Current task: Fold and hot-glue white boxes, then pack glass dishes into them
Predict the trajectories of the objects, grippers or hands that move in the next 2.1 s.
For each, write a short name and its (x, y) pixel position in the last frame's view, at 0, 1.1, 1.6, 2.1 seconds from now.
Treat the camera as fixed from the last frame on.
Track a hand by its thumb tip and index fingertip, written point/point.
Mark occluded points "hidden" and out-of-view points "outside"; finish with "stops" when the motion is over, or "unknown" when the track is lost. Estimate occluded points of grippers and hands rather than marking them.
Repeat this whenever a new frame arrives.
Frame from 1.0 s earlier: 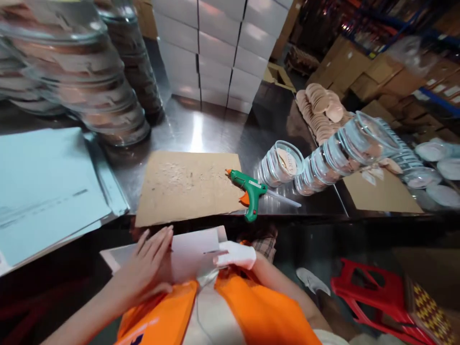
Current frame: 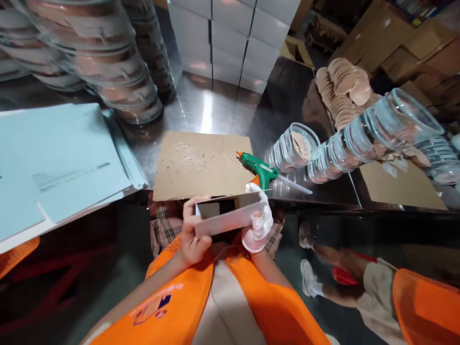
white and pale blue cardboard box: (229, 215) (220, 207) (224, 204) (220, 206)
green hot glue gun: (259, 170) (283, 178) (239, 210) hidden
left hand: (217, 235)/(211, 214) (213, 202)/(207, 193) (221, 207)/(217, 197) (211, 209)/(204, 199)
right hand: (249, 207)/(247, 190) (264, 202)/(261, 208) (234, 221)/(236, 218) unknown

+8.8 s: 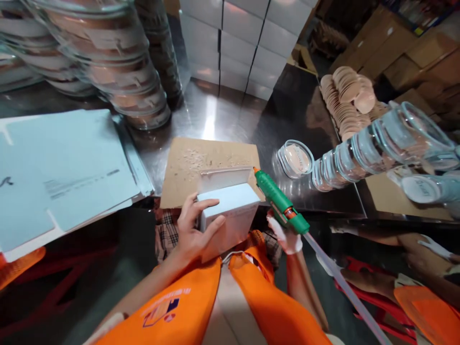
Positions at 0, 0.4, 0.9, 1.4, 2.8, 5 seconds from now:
white and pale blue cardboard box: (227, 215) (226, 217) (230, 231) (223, 230) (267, 118) (264, 124)
white and pale blue cardboard box: (57, 174) (57, 174) (57, 174) (57, 174) (46, 170) (170, 236)
left hand: (219, 215)/(216, 204) (212, 212)/(209, 201) (208, 208)/(197, 186) (208, 213)/(213, 210) (21, 161)/outside (183, 269)/(149, 214)

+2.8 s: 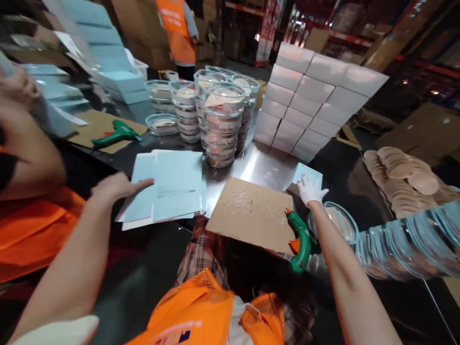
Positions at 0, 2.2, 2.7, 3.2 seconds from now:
white and pale blue cardboard box: (164, 184) (230, 253) (249, 265) (259, 275)
left hand: (157, 176)/(129, 178) (213, 298)/(209, 232) (218, 298)/(232, 267) unknown

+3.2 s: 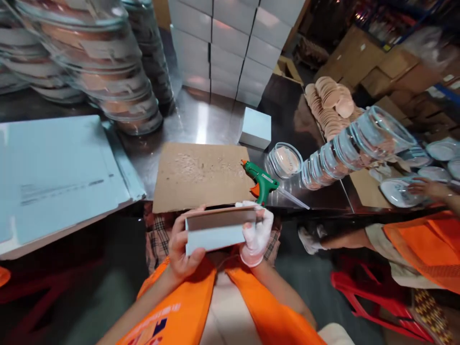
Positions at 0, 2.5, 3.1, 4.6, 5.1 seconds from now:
white and pale blue cardboard box: (219, 228) (217, 214) (220, 226) (204, 191) (230, 186)
right hand: (248, 222)/(256, 213) (263, 178)/(255, 191) (255, 205)/(235, 200) (281, 144)/(291, 139) unknown

